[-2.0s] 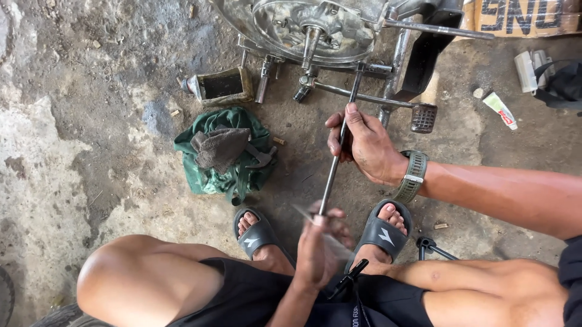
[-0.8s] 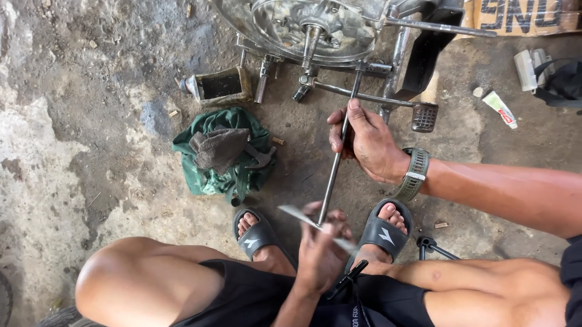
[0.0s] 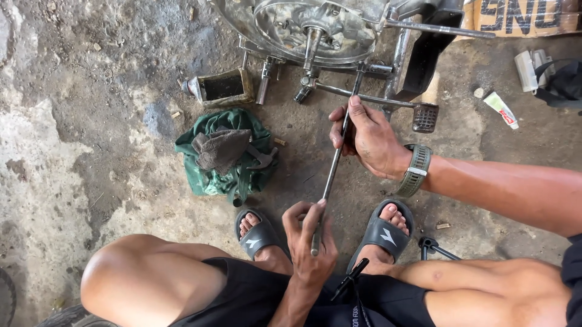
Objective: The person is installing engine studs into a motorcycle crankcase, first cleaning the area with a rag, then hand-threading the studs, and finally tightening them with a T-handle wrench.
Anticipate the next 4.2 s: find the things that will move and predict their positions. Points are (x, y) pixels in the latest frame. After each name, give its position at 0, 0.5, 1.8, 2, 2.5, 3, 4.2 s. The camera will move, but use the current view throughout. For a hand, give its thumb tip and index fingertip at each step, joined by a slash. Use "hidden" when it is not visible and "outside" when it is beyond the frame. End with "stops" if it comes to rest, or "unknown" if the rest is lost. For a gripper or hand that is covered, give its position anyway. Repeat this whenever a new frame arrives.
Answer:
left hand: (335, 223)/(320, 206) (334, 219)/(333, 207) (318, 220)/(326, 195) (326, 243)/(313, 236) (323, 227)/(318, 217) (332, 223)/(324, 204) (330, 231)/(321, 214)
right hand: (355, 98)/(333, 121) (356, 97)/(332, 121) (356, 93)/(335, 118) (355, 92)/(337, 117) (359, 88)/(336, 114) (360, 86)/(336, 112) (362, 83)/(337, 110)

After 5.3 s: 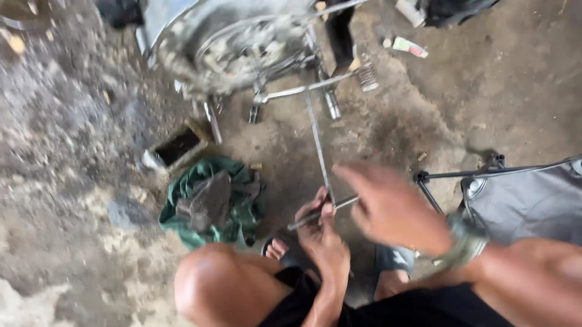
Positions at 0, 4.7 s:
metal T-handle wrench: (321, 159) (331, 144)
left hand: (327, 207)/(320, 206) outside
right hand: (352, 202)/(330, 169) (345, 172)/(330, 154)

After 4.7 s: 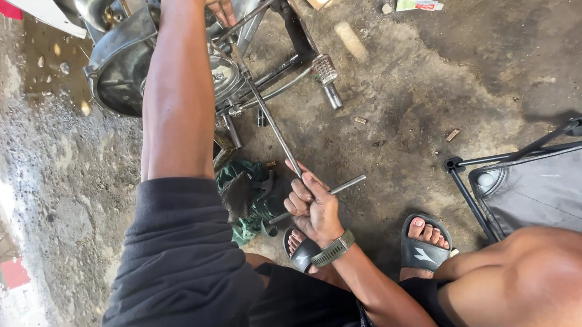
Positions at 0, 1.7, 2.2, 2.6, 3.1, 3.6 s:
metal T-handle wrench: (286, 149) (278, 149) (269, 146) (295, 159) (292, 160) (297, 138)
right hand: (303, 175)/(288, 159) (272, 214)/(288, 153) (270, 176)/(283, 183) (270, 153)/(295, 164) (284, 55)/(298, 68) outside

